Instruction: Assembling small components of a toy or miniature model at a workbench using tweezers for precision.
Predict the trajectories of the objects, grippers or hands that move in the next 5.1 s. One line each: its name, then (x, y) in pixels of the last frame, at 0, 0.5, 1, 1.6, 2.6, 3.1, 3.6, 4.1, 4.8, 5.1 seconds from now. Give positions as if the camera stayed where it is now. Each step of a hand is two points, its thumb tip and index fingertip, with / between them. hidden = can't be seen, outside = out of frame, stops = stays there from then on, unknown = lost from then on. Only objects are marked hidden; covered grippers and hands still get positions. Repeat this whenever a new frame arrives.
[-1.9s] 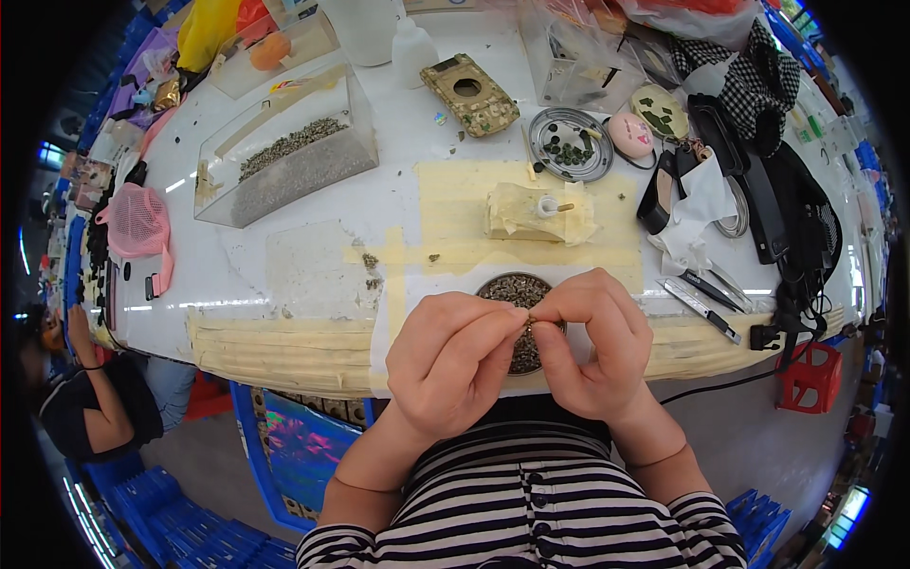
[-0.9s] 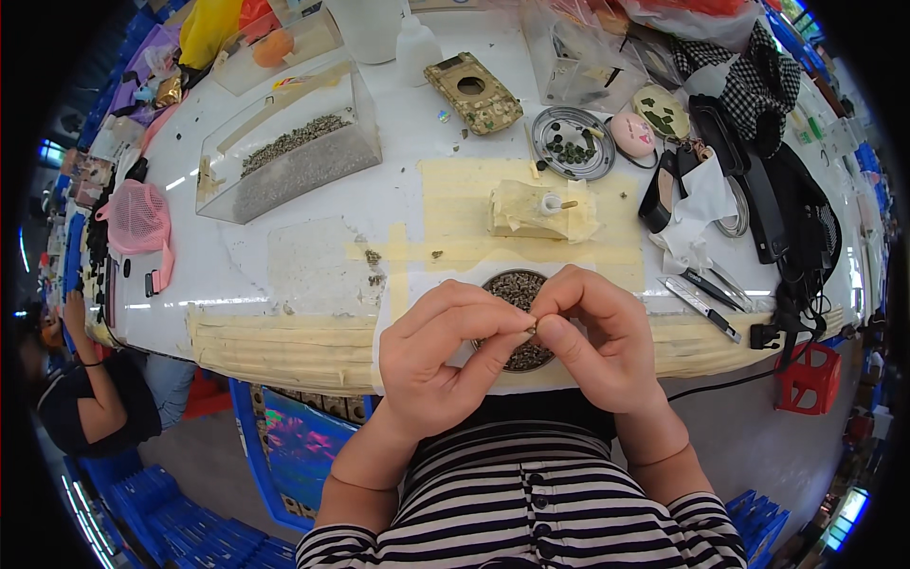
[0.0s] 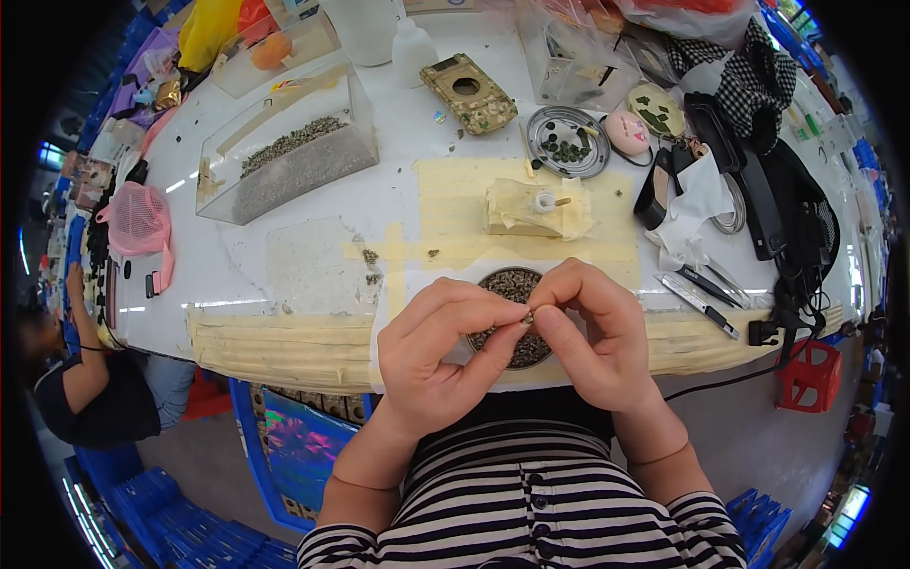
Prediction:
tiny camouflage model part: (529, 316) (527, 316) (530, 324) (519, 323) (514, 317) (513, 309) (515, 308) (511, 306) (534, 312) (539, 309)
left hand: (515, 325)/(516, 305) (512, 323)/(513, 307) (520, 330)/(528, 302) (521, 333)/(510, 312) (511, 331)/(504, 322) (505, 318)/(502, 301) (506, 317)/(499, 300) (503, 313)/(499, 298) (522, 318)/(525, 303) (521, 317)/(526, 305)
right hand: (534, 314)/(534, 311) (533, 314)/(535, 311) (535, 317)/(538, 316) (526, 323)/(530, 309) (525, 319)/(522, 302) (526, 311)/(528, 297) (526, 309)/(527, 295) (554, 367)/(562, 356) outside outside

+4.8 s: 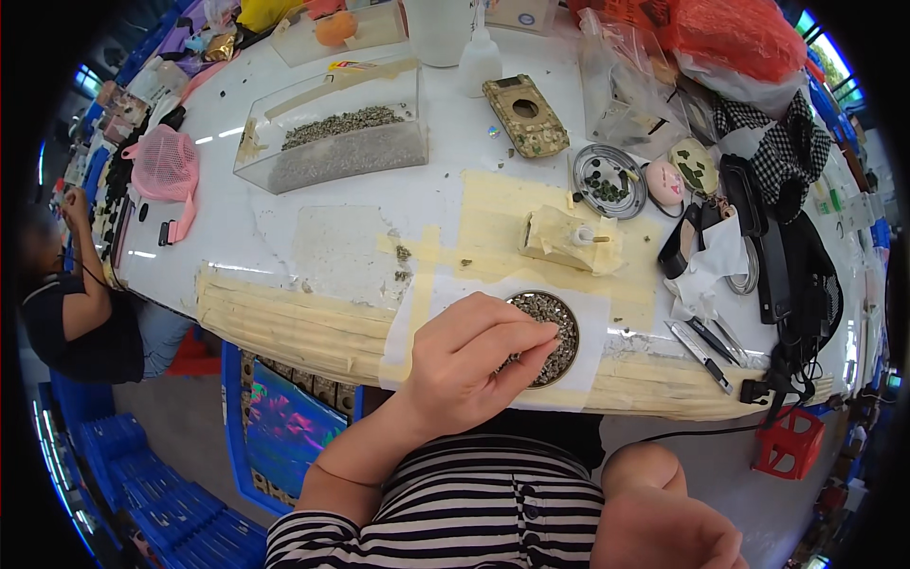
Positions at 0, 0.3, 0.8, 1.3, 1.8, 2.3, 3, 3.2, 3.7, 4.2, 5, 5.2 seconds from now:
tiny camouflage model part: (556, 336) (561, 334) (558, 338) (540, 322) (552, 334) (553, 340) (554, 343) (553, 342) hidden hidden hidden hidden
tiny camouflage model part: hidden hidden hidden hidden hidden hidden hidden hidden (406, 272) (407, 269) (521, 305) (523, 314)
left hand: (542, 339)/(551, 326) (542, 338)/(551, 328) (547, 344)/(551, 331) (529, 333)/(532, 316) (533, 340)/(546, 322) (537, 346)/(547, 331) (538, 348)/(547, 332) (534, 345)/(544, 330) (405, 280)/(394, 259) (397, 276)/(393, 268) (507, 311)/(509, 297) (513, 325)/(512, 308)
right hand: outside outside outside (578, 450)/(580, 434) (553, 342)/(554, 331) (555, 338)/(561, 340) (559, 338)/(563, 343) (571, 333)/(573, 340) (581, 336)/(580, 343) (576, 333)/(575, 340) (530, 317)/(540, 305) (534, 324)/(543, 312)

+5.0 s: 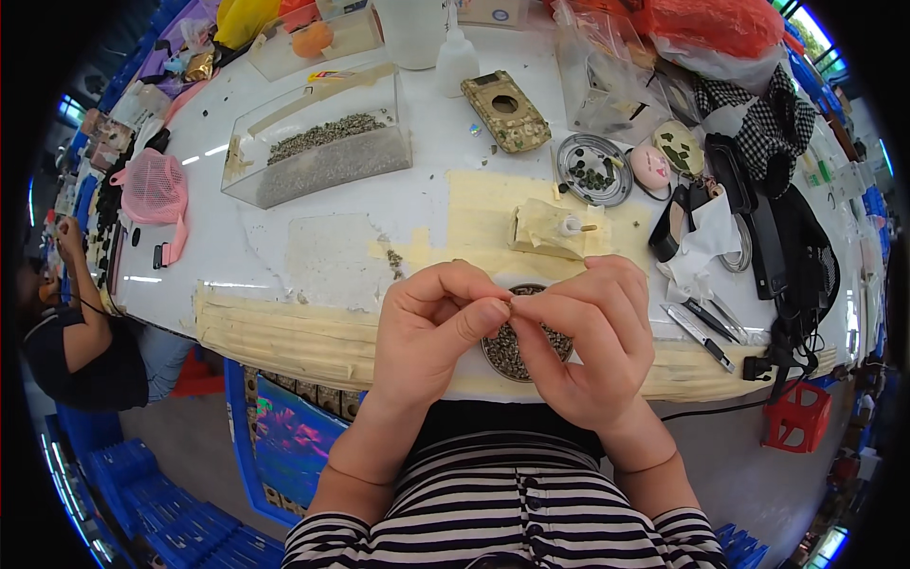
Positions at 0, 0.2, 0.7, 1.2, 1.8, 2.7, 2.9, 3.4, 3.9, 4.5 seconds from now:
tiny camouflage model part: (509, 302) (512, 310) (522, 317) (524, 319) (525, 314) (519, 316) (514, 314) (518, 318) (520, 316) (508, 319)
left hand: (495, 309)/(496, 294) (503, 321)/(501, 305) (513, 330)/(515, 307) (515, 326)/(516, 307) (513, 326)/(514, 304) (508, 325)/(513, 304) (504, 323)/(509, 303) (505, 327)/(514, 304) (508, 334)/(517, 304) (500, 333)/(498, 304)
right hand: (520, 312)/(526, 300) (524, 319)/(530, 306) (532, 319)/(541, 310) (534, 322)/(542, 313) (532, 315)/(543, 310) (521, 320)/(535, 311) (518, 319)/(531, 311) (521, 319)/(534, 313) (523, 318)/(538, 311) (518, 322)/(528, 311)

